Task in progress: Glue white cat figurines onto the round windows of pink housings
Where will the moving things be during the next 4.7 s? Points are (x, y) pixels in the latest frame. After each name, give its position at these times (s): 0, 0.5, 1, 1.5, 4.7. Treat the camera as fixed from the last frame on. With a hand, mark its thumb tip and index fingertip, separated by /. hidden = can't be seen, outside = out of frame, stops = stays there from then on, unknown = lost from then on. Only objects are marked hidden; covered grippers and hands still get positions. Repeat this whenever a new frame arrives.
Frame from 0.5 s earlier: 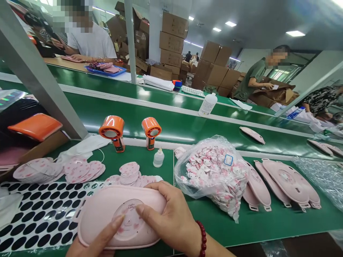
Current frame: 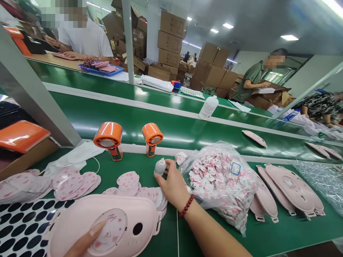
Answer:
small clear glue bottle: (160, 167) (173, 219) (161, 242) (165, 237) (161, 167)
pink oval housing: (113, 252) (103, 248) (93, 245) (96, 243) (127, 233)
right hand: (155, 175)/(163, 163) (171, 238)/(170, 205) (153, 253)/(152, 234) (158, 243)/(156, 230) (142, 246)/(134, 236)

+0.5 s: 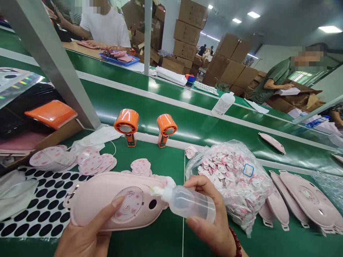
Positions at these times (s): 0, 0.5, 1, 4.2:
small clear glue bottle: (188, 203) (176, 221) (179, 217) (173, 156)
pink oval housing: (123, 216) (115, 212) (117, 211) (144, 208)
right hand: (186, 219)/(183, 191) (167, 229)/(167, 212) (172, 221)/(171, 210) (155, 222)/(148, 212)

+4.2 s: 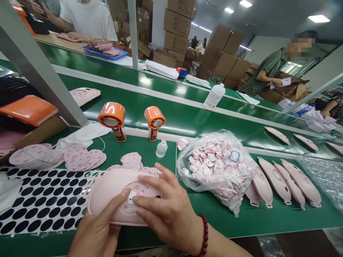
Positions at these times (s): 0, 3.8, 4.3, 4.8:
small clear glue bottle: (161, 148) (161, 148) (167, 186) (156, 200)
pink oval housing: (126, 196) (196, 117) stops
right hand: (139, 209)/(133, 201) (158, 158)/(168, 144) (165, 197)/(166, 175) (152, 208)/(151, 193)

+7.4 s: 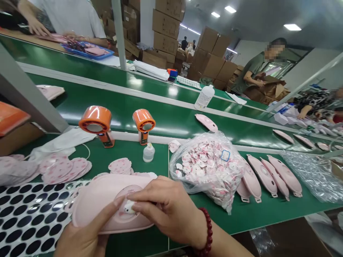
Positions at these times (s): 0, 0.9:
white cat figurine: (129, 207) (121, 210)
left hand: (123, 194)/(112, 180) (123, 202)/(108, 191)
right hand: (134, 207)/(125, 202) (130, 214)/(125, 204)

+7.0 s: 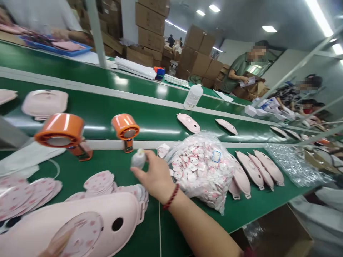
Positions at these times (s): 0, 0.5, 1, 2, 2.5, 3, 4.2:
pink oval housing: hidden hidden hidden (88, 245) (89, 248) (98, 246) (96, 253)
white cat figurine: hidden hidden (119, 224) (99, 246) (104, 242) (107, 244) (105, 247)
right hand: (133, 169)/(138, 157) (171, 172)/(170, 175) (126, 221)/(118, 219) outside/(101, 232) (116, 231)/(116, 202) (114, 231)/(116, 216) (106, 248)/(112, 221)

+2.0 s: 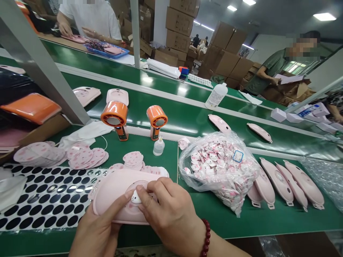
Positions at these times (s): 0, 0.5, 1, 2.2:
pink oval housing: (129, 195) (129, 196) (135, 197) (134, 201)
left hand: (135, 190)/(122, 175) (135, 186)/(121, 171) (135, 193)/(121, 174) (138, 199)/(122, 176)
right hand: (142, 206)/(137, 188) (148, 191)/(148, 170) (147, 189)/(147, 181) (142, 199)/(143, 184)

